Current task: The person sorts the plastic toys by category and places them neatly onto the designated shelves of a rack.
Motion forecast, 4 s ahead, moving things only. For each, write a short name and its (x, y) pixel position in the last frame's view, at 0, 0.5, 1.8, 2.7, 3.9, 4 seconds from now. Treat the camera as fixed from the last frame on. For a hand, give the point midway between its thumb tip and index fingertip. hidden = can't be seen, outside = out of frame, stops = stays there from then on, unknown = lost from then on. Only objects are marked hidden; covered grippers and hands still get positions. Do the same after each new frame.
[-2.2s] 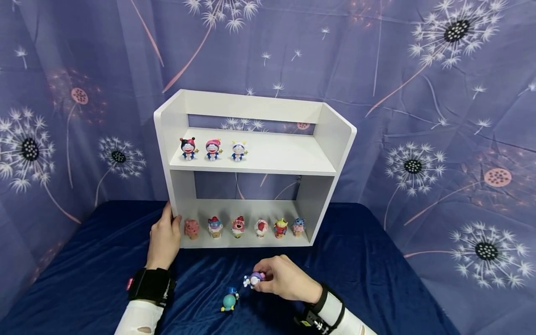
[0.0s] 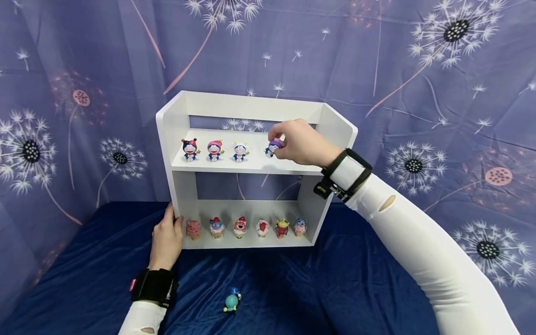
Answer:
right hand: (275, 148) (267, 148) (266, 152) (262, 150) (240, 274) (236, 287)

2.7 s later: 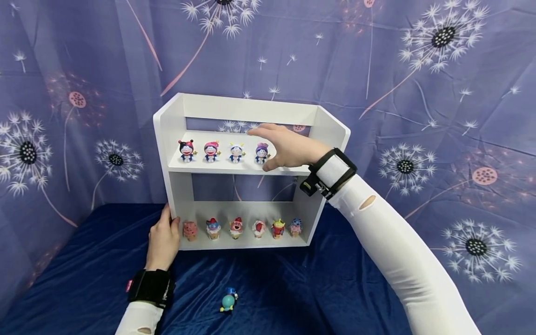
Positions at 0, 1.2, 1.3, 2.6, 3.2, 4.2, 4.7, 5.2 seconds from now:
teal-hatted toy figurine: (229, 300) (229, 300) (229, 300) hidden hidden (279, 223) (292, 162) (289, 153)
right hand: (257, 151) (237, 272) (233, 286) (230, 313) (236, 307) (280, 223) (292, 162) (289, 152)

